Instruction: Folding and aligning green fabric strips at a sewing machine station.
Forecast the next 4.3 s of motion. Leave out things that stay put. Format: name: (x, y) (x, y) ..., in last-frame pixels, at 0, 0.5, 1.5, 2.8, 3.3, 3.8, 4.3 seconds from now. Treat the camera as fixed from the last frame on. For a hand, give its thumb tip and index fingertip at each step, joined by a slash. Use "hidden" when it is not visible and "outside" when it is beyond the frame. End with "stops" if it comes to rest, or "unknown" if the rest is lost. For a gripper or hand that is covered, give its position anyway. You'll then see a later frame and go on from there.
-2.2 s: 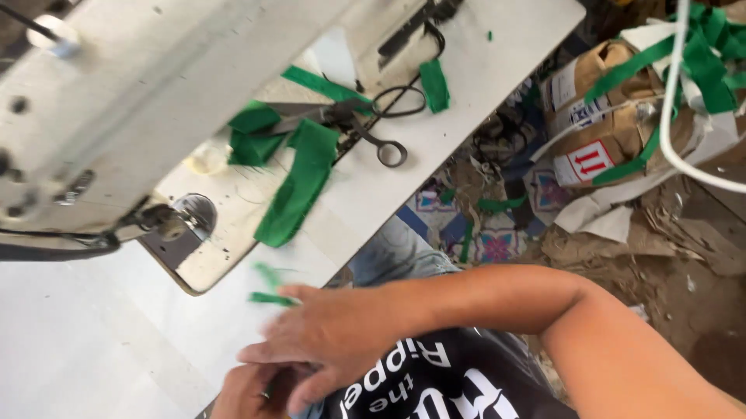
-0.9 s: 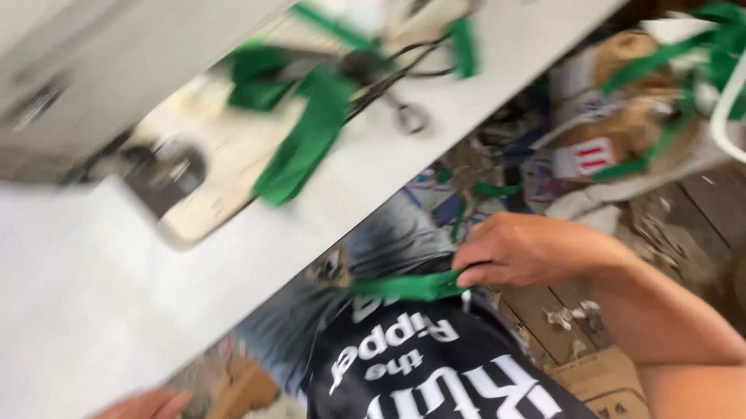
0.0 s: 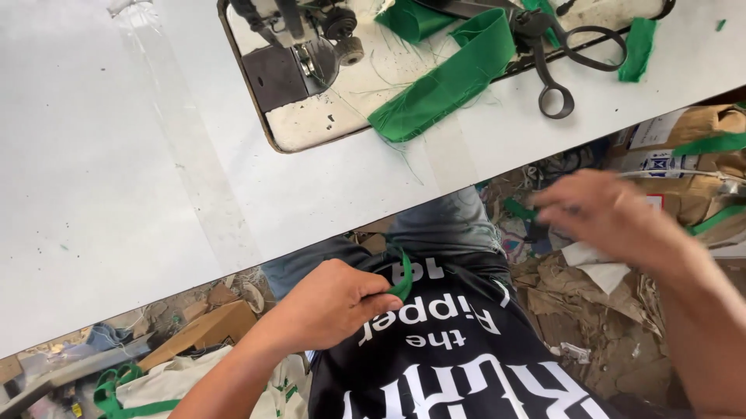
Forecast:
narrow folded green fabric strip: (403, 279) (374, 287) (322, 153) (220, 101) stops
wide green fabric strip: (450, 81) (450, 81) (450, 81) (349, 136) (340, 142) (335, 162) (343, 181)
curled wide green fabric strip: (415, 19) (415, 19) outside (430, 52) stops
left hand: (400, 300)/(355, 308) (332, 308)/(297, 337) (350, 207)/(340, 167) (334, 244)/(335, 207) (322, 245)/(336, 223) (345, 201)/(331, 184) (358, 230)/(331, 176)
right hand: (531, 223)/(525, 209) (509, 244)/(528, 257) outside (372, 267)/(338, 183) (374, 206)/(384, 116) (372, 230)/(358, 144) (369, 246)/(353, 150)

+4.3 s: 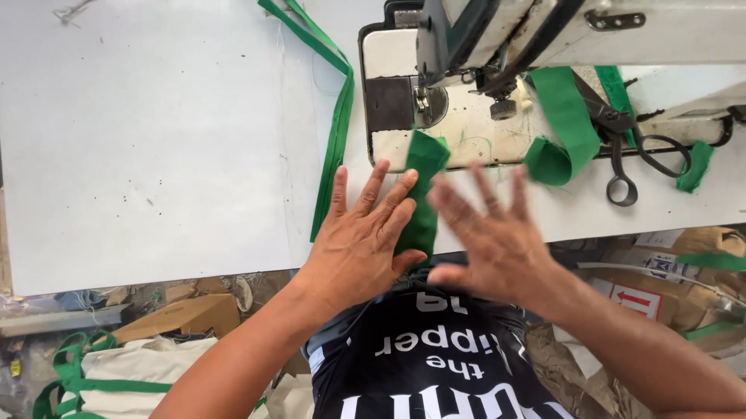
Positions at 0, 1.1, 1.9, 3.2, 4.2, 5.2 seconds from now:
wide green fabric strip: (422, 209) (429, 208) (430, 206) (435, 214) (430, 256) (459, 260)
left hand: (426, 257)/(413, 202) (442, 285)/(415, 234) (441, 260)/(428, 212) (448, 232)/(432, 193) (439, 242)/(454, 267) (472, 274)/(474, 272)
right hand: (435, 274)/(438, 185) (447, 225)/(435, 150) (450, 188)/(453, 142) (453, 190)/(459, 197) (492, 239)/(499, 233) (467, 228)/(486, 261)

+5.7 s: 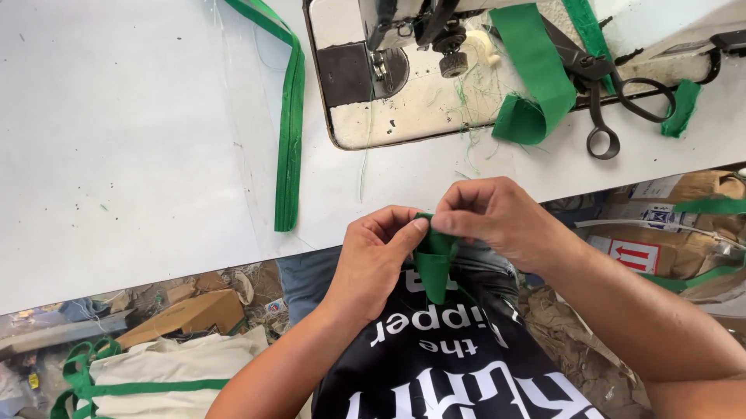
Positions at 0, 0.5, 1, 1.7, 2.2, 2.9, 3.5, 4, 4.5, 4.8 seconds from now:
wide green fabric strip: (435, 256) (438, 249) (436, 279) (437, 259) (438, 319) (426, 268) (413, 264) (418, 264) (428, 273) (425, 270)
left hand: (430, 224)/(436, 223) (426, 225)/(432, 223) (438, 232)/(442, 236) (426, 243)/(429, 252) (447, 278)/(449, 289) (406, 250)/(409, 265) (436, 280)/(428, 273) (428, 274)/(422, 254) (424, 264)/(427, 258) (422, 260)/(425, 255)
right hand: (433, 216)/(436, 225) (442, 201)/(439, 208) (440, 245)/(442, 253) (459, 235)/(465, 241) (479, 295)/(478, 308) (455, 272)/(445, 241) (437, 254)/(425, 253) (446, 249)/(445, 259) (448, 247)/(452, 263) (448, 249)/(445, 239)

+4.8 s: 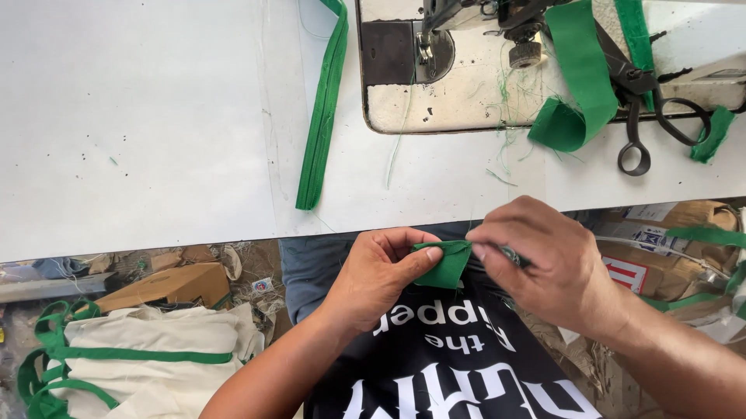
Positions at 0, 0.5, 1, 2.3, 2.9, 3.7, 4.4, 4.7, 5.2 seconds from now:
wide green fabric strip: (444, 263) (441, 266) (439, 273) (438, 263) (449, 266) (437, 244) (435, 256) (431, 260) (453, 268)
left hand: (440, 252)/(443, 247) (443, 255)/(451, 258) (443, 259)/(445, 255) (446, 282)/(447, 247) (440, 265)/(435, 262) (439, 260)/(448, 269) (434, 271)/(441, 278) (423, 269)/(417, 265) (435, 268)/(445, 273)
right hand: (474, 243)/(471, 233) (452, 241)/(471, 260) (482, 259)/(478, 265) (462, 253)/(455, 259) (495, 229)/(480, 236) (490, 249)/(479, 229) (488, 256)/(492, 267) (519, 247)/(532, 263) (483, 267)/(472, 251)

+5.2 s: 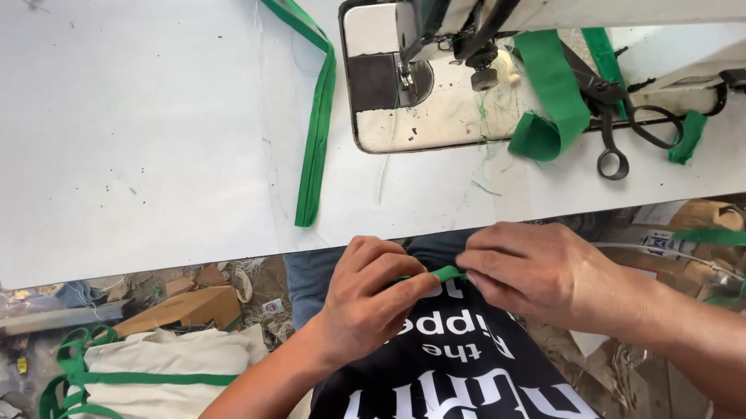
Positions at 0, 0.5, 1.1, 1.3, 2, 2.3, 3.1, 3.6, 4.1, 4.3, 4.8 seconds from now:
wide green fabric strip: (443, 275) (432, 265) (422, 275) (423, 276) (430, 263) (439, 228) (404, 154) (367, 140) (373, 134) (365, 124) (380, 127)
left hand: (425, 275)/(435, 279) (394, 279)/(391, 277) (445, 289)/(433, 275) (440, 286)/(434, 277) (422, 241)/(429, 275) (418, 195)/(438, 230) (317, 70)/(351, 75) (390, 140)/(370, 101) (397, 164)/(392, 121) (392, 164)/(396, 126) (394, 166)/(404, 129)
right hand: (472, 273)/(461, 259) (526, 260)/(524, 263) (442, 264)/(447, 277) (448, 256)/(452, 276) (457, 261)/(436, 262) (416, 278)/(414, 269) (472, 251)/(463, 257) (441, 202)/(433, 169) (483, 200)/(479, 171) (417, 285)/(415, 202) (458, 260)/(456, 234)

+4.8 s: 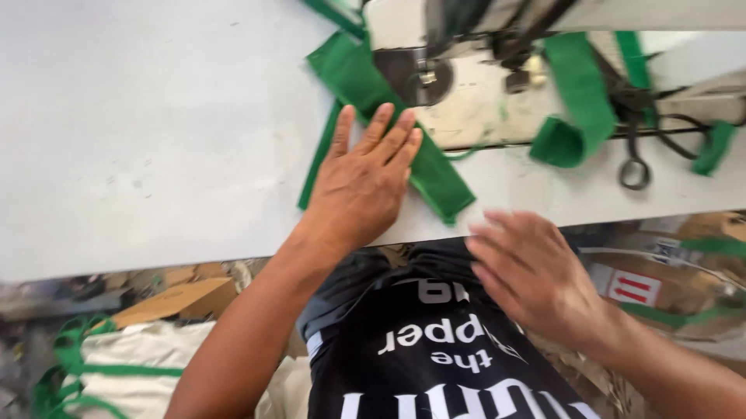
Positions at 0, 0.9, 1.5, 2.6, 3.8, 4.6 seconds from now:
wide green fabric strip: (390, 126) (412, 162) (415, 171) (422, 186) (430, 190) (431, 204)
left hand: (404, 167)/(415, 129) (444, 229)/(452, 189) (444, 198)/(457, 198) (436, 195)/(444, 200) (436, 198)/(437, 203) (460, 235)/(461, 235)
right hand: (468, 266)/(467, 240) (469, 213)/(464, 218) (470, 205)/(472, 204) (512, 216)/(519, 234) (476, 244)/(478, 246) (492, 222)/(495, 204)

